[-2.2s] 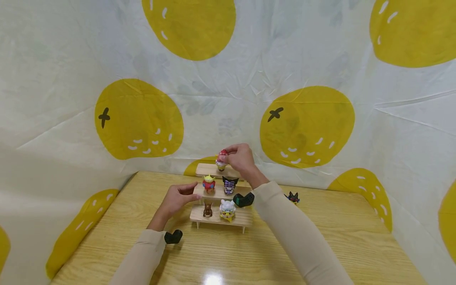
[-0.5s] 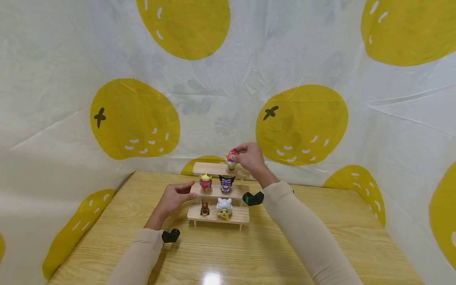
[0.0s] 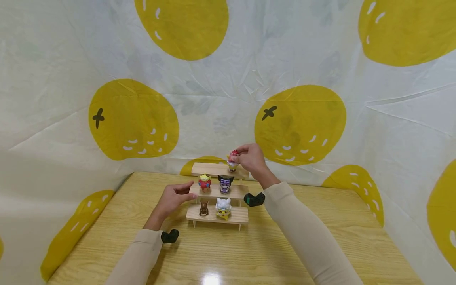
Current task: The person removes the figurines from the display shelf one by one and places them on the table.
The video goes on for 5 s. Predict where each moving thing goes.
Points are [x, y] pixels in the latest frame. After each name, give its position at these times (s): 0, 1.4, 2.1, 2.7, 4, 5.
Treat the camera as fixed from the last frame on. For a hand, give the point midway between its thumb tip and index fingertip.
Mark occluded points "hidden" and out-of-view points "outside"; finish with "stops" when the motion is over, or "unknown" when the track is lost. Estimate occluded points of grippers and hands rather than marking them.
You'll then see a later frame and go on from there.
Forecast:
pink bear figurine: [233, 161] [240, 161] [247, 161] [253, 161] [262, 165] [266, 169]
right hand: [236, 155] [244, 156] [250, 156] [256, 155] [267, 160] [270, 164]

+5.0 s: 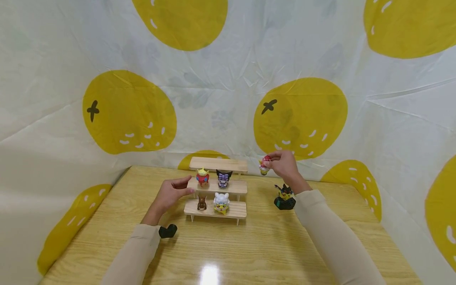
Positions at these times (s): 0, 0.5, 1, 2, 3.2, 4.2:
pink bear figurine: [265, 165] [266, 168] [267, 171] [268, 176] [266, 180] [265, 184]
right hand: [269, 160] [271, 163] [272, 167] [273, 172] [271, 177] [271, 180]

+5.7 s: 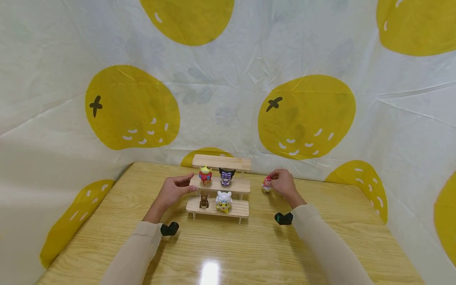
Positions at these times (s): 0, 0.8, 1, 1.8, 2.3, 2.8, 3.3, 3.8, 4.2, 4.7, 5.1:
right hand: [274, 182] [273, 182] [273, 182] [275, 172] [268, 173] [261, 177] [251, 180] [242, 180] [237, 179] [233, 177] [231, 176]

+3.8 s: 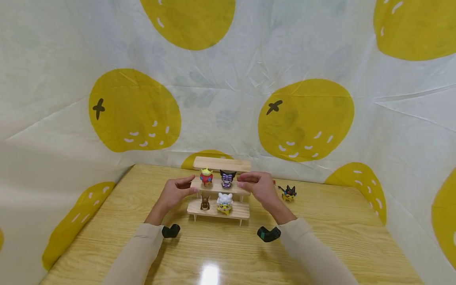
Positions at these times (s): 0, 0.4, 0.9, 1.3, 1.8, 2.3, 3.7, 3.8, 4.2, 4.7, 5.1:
purple and black Kuromi figurine: [227, 179] [227, 179] [227, 179] [227, 179] [229, 179] [235, 179] [247, 181] [247, 182] [250, 183] [253, 183] [254, 183]
right hand: [243, 181] [238, 180] [233, 179] [232, 178] [235, 178] [241, 177] [255, 179] [255, 180] [257, 180] [261, 181] [263, 181]

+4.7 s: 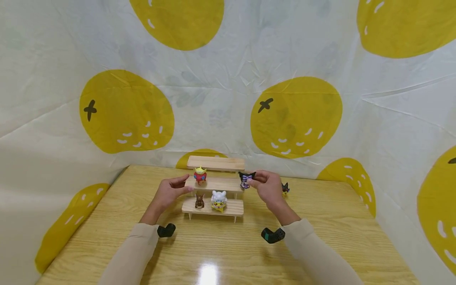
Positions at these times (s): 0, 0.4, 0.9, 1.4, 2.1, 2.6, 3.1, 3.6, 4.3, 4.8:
purple and black Kuromi figurine: [246, 180] [248, 181] [251, 181] [253, 182] [257, 182] [259, 184] [260, 185] [264, 185] [268, 185] [272, 187]
right hand: [253, 178] [256, 178] [259, 179] [261, 181] [265, 181] [266, 182] [267, 183] [272, 183] [277, 184] [280, 185]

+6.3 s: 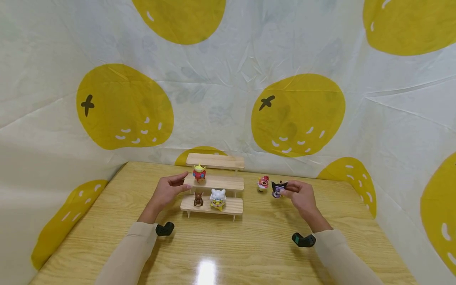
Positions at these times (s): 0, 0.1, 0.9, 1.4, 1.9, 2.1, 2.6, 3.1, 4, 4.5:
purple and black Kuromi figurine: [278, 189] [278, 189] [280, 192] [281, 194] [282, 195] [282, 196] [282, 198] [282, 198] [284, 200] [285, 202]
right hand: [287, 188] [287, 188] [289, 190] [291, 191] [291, 193] [291, 194] [291, 195] [291, 197] stops

